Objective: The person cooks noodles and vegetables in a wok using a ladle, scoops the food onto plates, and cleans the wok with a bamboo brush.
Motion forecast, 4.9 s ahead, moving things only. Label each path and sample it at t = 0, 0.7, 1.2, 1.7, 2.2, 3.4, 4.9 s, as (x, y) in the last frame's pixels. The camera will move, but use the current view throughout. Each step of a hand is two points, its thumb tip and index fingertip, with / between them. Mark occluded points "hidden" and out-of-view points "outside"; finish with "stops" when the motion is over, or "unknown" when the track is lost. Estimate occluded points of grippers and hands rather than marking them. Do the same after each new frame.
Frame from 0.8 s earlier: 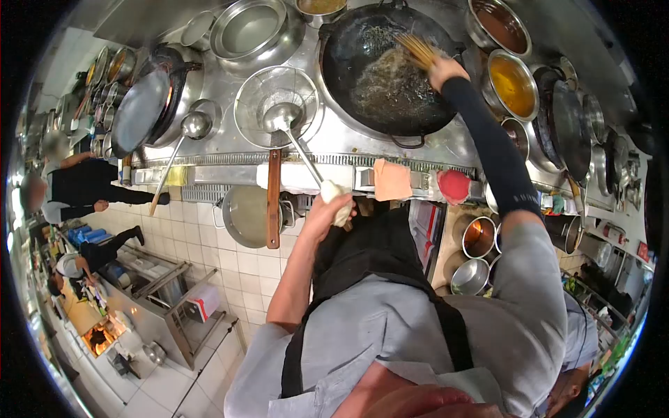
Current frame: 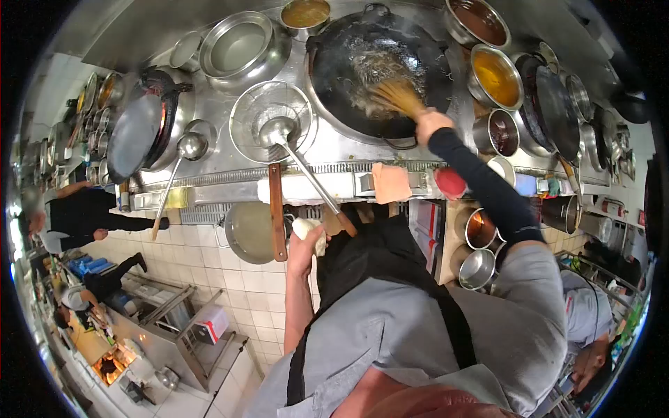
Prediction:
bamboo wok brush: (406, 102) (356, 65) (364, 59) (364, 58) (384, 60) (389, 99) (467, 130)
large black wok: (379, 75) (379, 75) (379, 75) (379, 75) (379, 75) (383, 75) (426, 70)
steel ladle with wooden grip: (305, 171) (305, 171) (305, 171) (305, 171) (305, 171) (305, 171) (492, 105)
folded white cloth: (308, 233) (317, 219) (311, 222) (306, 227) (301, 229) (380, 142) (419, 114)
left hand: (321, 227)/(320, 225) (330, 215)/(329, 213) (324, 218)/(320, 217) (319, 222)/(316, 221) (313, 224)/(310, 223) (393, 140)/(391, 142) (431, 130)/(409, 116)
right hand: (421, 118)/(418, 106) (358, 88)/(360, 85) (369, 73)/(373, 70) (375, 79)/(379, 74) (402, 76)/(403, 73) (412, 118)/(411, 110) (482, 138)/(472, 138)

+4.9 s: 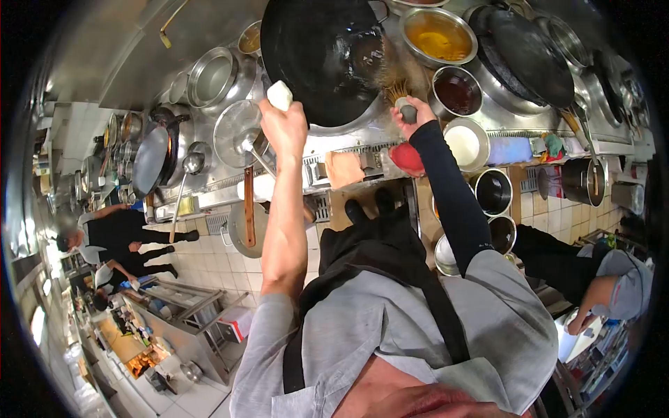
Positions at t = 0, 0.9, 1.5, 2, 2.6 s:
bamboo wok brush: (400, 96) (407, 127) (407, 127) hidden hidden
large black wok: (322, 54) (319, 72) (312, 73) stops
steel ladle with wooden grip: (414, 61) hidden hidden (204, 125) (228, 89)
folded white cloth: (279, 97) (310, 128) (256, 278) (294, 305) (264, 278)
left hand: (293, 106)/(277, 102) (319, 124)/(320, 126) (260, 288)/(252, 275) (299, 301)/(301, 303) (271, 276)/(269, 276)
right hand: (409, 99)/(401, 103) (315, 210)/(317, 201) (222, 120)/(226, 115) (238, 88)/(228, 98) (302, 98)/(312, 80)

